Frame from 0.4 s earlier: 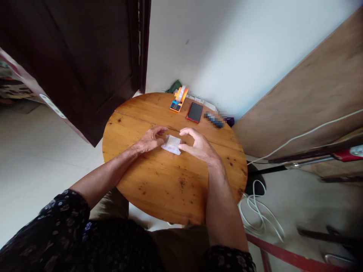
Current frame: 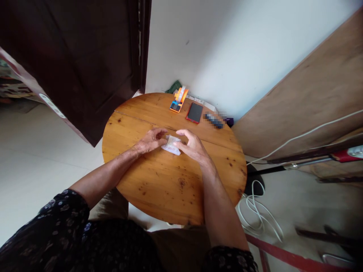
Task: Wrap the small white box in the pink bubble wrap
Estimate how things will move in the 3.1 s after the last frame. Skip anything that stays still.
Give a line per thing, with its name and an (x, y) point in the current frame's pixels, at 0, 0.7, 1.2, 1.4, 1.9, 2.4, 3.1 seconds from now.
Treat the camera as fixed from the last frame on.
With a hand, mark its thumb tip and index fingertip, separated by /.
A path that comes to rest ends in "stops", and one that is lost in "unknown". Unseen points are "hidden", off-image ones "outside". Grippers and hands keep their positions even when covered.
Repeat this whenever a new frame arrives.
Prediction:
right hand: (175, 143)/(174, 134) (179, 137)/(181, 128) (177, 130)/(179, 125) (179, 134)/(178, 129) (177, 140)/(171, 136) (187, 140)/(185, 134) (179, 137)/(176, 140)

